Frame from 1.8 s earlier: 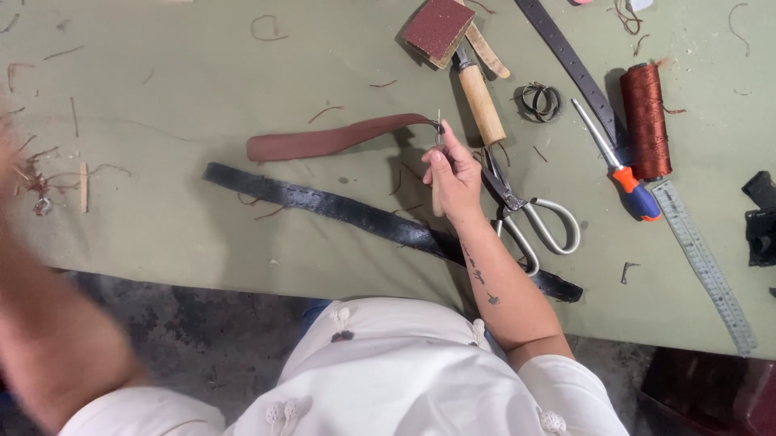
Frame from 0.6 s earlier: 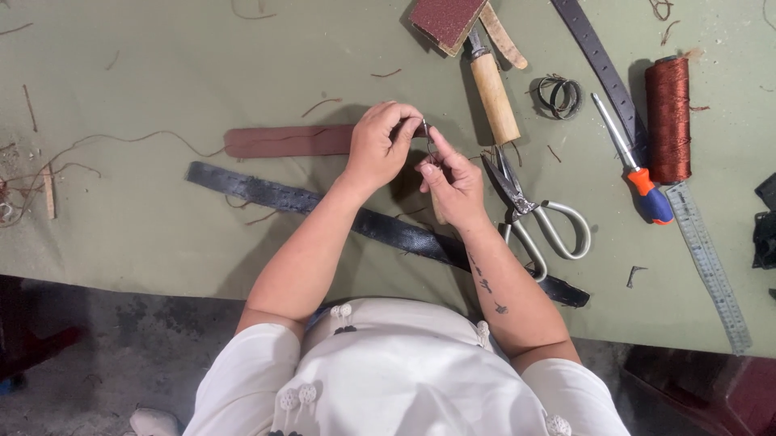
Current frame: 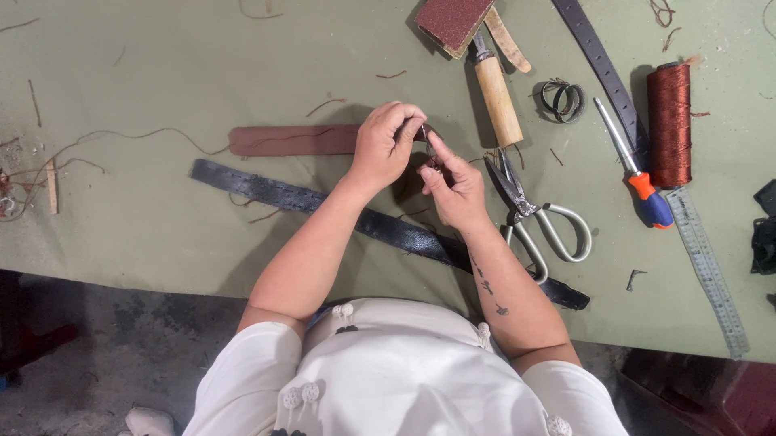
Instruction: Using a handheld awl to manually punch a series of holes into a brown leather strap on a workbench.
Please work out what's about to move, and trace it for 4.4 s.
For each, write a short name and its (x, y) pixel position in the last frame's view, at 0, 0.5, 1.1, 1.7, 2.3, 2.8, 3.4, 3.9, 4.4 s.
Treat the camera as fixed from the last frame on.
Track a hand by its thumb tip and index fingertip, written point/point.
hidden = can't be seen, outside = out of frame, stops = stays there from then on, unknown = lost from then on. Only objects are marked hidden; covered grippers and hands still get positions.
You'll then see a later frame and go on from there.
left hand: (419, 117)/(423, 120) (423, 121)/(424, 124) (437, 138)/(438, 125) (430, 138)/(432, 137) (421, 126)/(423, 129) (420, 125)/(420, 129) (422, 131)/(421, 135) (417, 122)/(422, 126) (415, 119)/(422, 118)
right hand: (425, 169)/(434, 136) (438, 160)/(447, 125) (444, 164)/(449, 129) (435, 165)/(457, 125) (430, 159)/(434, 152) (430, 168)/(431, 142) (433, 176)/(427, 138) (427, 181)/(427, 144) (430, 174)/(428, 158)

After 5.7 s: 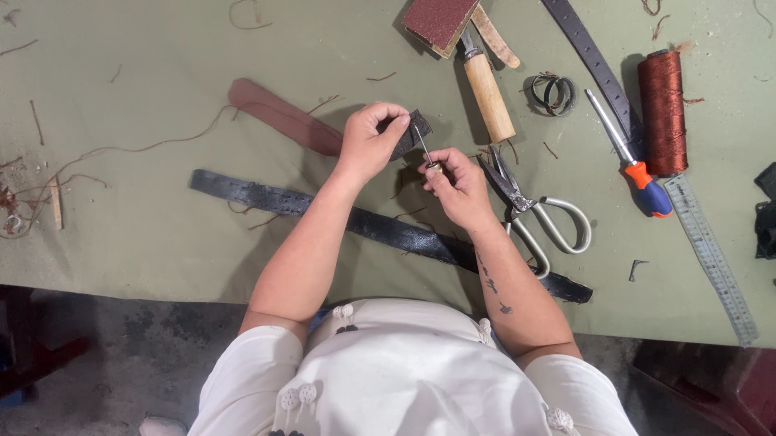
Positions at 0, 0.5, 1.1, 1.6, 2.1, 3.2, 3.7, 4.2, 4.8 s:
wooden-handled awl: (432, 167) (435, 166) (436, 163) (438, 161) (461, 170) (719, 296) hidden hidden (430, 165)
long brown thread: (155, 144) (159, 144) (162, 144) (169, 140) (227, 166) (575, 181) (590, 194) (603, 205) (595, 152)
left hand: (406, 119)/(410, 118) (414, 132)/(419, 131) (422, 145)/(426, 145) (424, 137)/(431, 136) (405, 124)/(413, 123) (380, 101)/(388, 103) (362, 92)/(370, 91) (364, 94)/(370, 93) (408, 114)/(408, 112)
right hand: (431, 170)/(426, 158) (435, 168)/(429, 158) (434, 166)/(434, 154) (438, 163)/(437, 151) (447, 170)/(449, 157) (753, 286)/(730, 296) unknown

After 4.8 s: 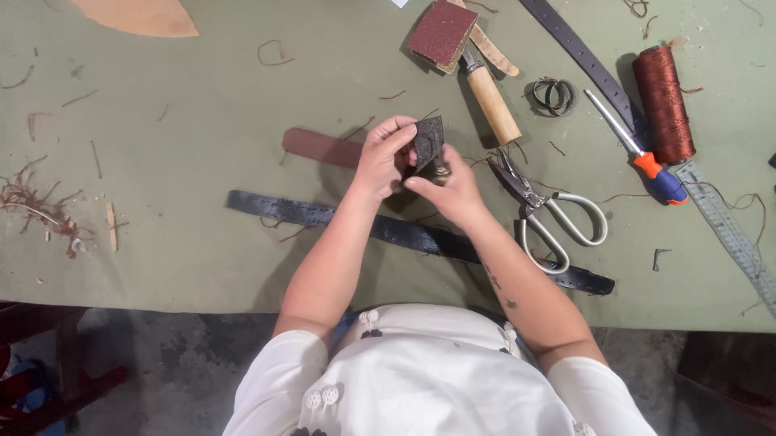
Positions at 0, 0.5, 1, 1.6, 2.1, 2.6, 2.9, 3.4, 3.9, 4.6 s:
brown leather strap: (352, 154) (485, 131) (488, 120) (473, 125) (464, 122) (471, 121) (472, 121) (482, 121) stops
wooden-handled awl: (440, 172) (522, 179) (556, 166) (585, 171) (474, 185) (431, 173) stops
left hand: (416, 128)/(417, 126) (402, 121)/(402, 120) (394, 125)/(392, 131) (401, 123)/(388, 102) (400, 127)/(406, 107) (413, 135)/(420, 121) (416, 136)/(423, 120) (417, 139)/(424, 121) (414, 135)/(423, 125) (417, 133)/(420, 127)
right hand: (408, 181)/(428, 147) (535, 174)/(510, 130) (568, 139)/(609, 136) (624, 151)/(661, 141) (482, 168)/(489, 132) (431, 176)/(430, 146) (431, 176)/(430, 146) (432, 176)/(430, 147) stops

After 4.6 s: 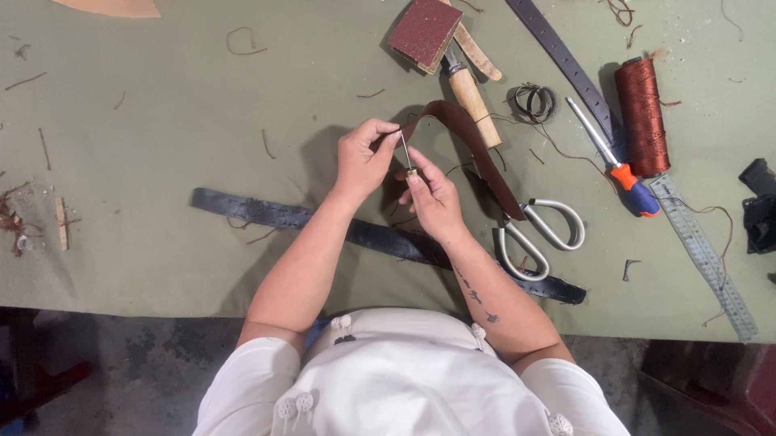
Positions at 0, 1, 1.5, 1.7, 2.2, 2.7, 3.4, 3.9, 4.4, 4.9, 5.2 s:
left hand: (395, 134)/(399, 128) (408, 142)/(401, 143) (413, 149)/(404, 141) (413, 149)/(408, 138) (390, 123)/(385, 104) (399, 131)/(398, 131) (387, 126)/(387, 119) (388, 130)/(402, 121) (400, 145)/(409, 132) (418, 150)/(410, 130) (412, 161)/(395, 123)
right hand: (414, 175)/(411, 149) (419, 172)/(419, 148) (414, 172)/(416, 148) (411, 174)/(414, 149) (403, 182)/(405, 156) (420, 173)/(420, 149) (402, 185)/(400, 164) (397, 190)/(395, 168) (419, 174)/(413, 153) (418, 173)/(417, 149) (412, 178)/(413, 154)

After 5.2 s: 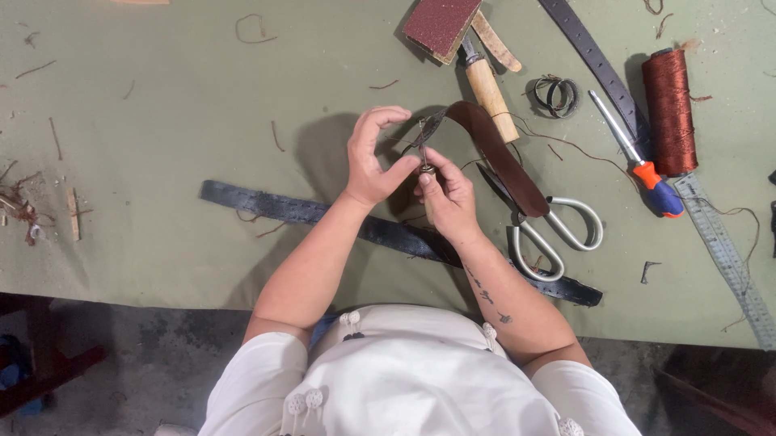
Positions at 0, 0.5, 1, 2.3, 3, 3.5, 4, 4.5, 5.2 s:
brown leather strap: (485, 132) (487, 135) (486, 138) (489, 137) (486, 137) (485, 131) (484, 133) (486, 134) (458, 136)
wooden-handled awl: (427, 171) (430, 171) (431, 172) (427, 174) (410, 175) (433, 176) (421, 175) stops
long brown thread: (594, 157) (594, 157) (594, 157) (594, 157) (594, 157) (594, 157) (594, 157) (594, 157) (575, 168)
left hand: (425, 160)/(409, 119) (435, 156)/(428, 115) (431, 149)/(421, 134) (413, 140)/(415, 141) (391, 131)/(395, 136) (417, 137)/(417, 129) (398, 128)/(403, 128) (402, 129)/(402, 129) (386, 111)/(385, 111)
right hand: (424, 176)/(426, 151) (428, 175)/(431, 150) (428, 177)/(428, 152) (428, 178)/(423, 151) (409, 182)/(408, 152) (423, 176)/(427, 148) (418, 177)/(413, 150) (416, 178)/(420, 149) (419, 180)/(411, 157)

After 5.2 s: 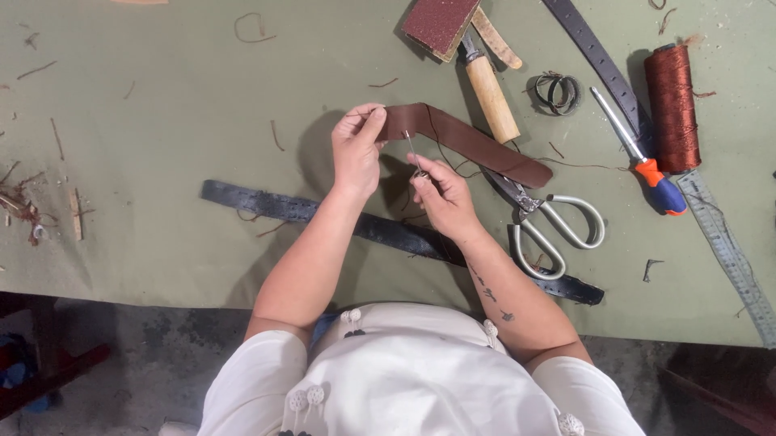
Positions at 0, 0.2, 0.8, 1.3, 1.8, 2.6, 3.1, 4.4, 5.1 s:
brown leather strap: (458, 134) (463, 139) (461, 137) (462, 136) (466, 140) (471, 148) (469, 148) (481, 131) (463, 128)
wooden-handled awl: (422, 173) (430, 173) (418, 181) (419, 178) (437, 171) (580, 231) (599, 278) (461, 154) (753, 270)
long brown thread: (576, 166) (575, 166) (573, 164) (574, 165) (574, 165) (569, 186) (576, 135) (575, 134) (608, 161)
left hand: (385, 110)/(385, 109) (402, 118)/(402, 114) (390, 110)/(391, 107) (399, 115)/(398, 111) (411, 125)/(411, 124) (423, 145)/(423, 148) (406, 132)/(406, 132) (403, 134)/(413, 127) (369, 113)/(377, 103)
right hand: (419, 178)/(411, 155) (419, 175)/(417, 155) (406, 184)/(403, 168) (408, 181)/(404, 166) (427, 172)/(429, 148) (588, 211)/(611, 177) (587, 270)/(597, 234) (439, 143)/(439, 145) outside

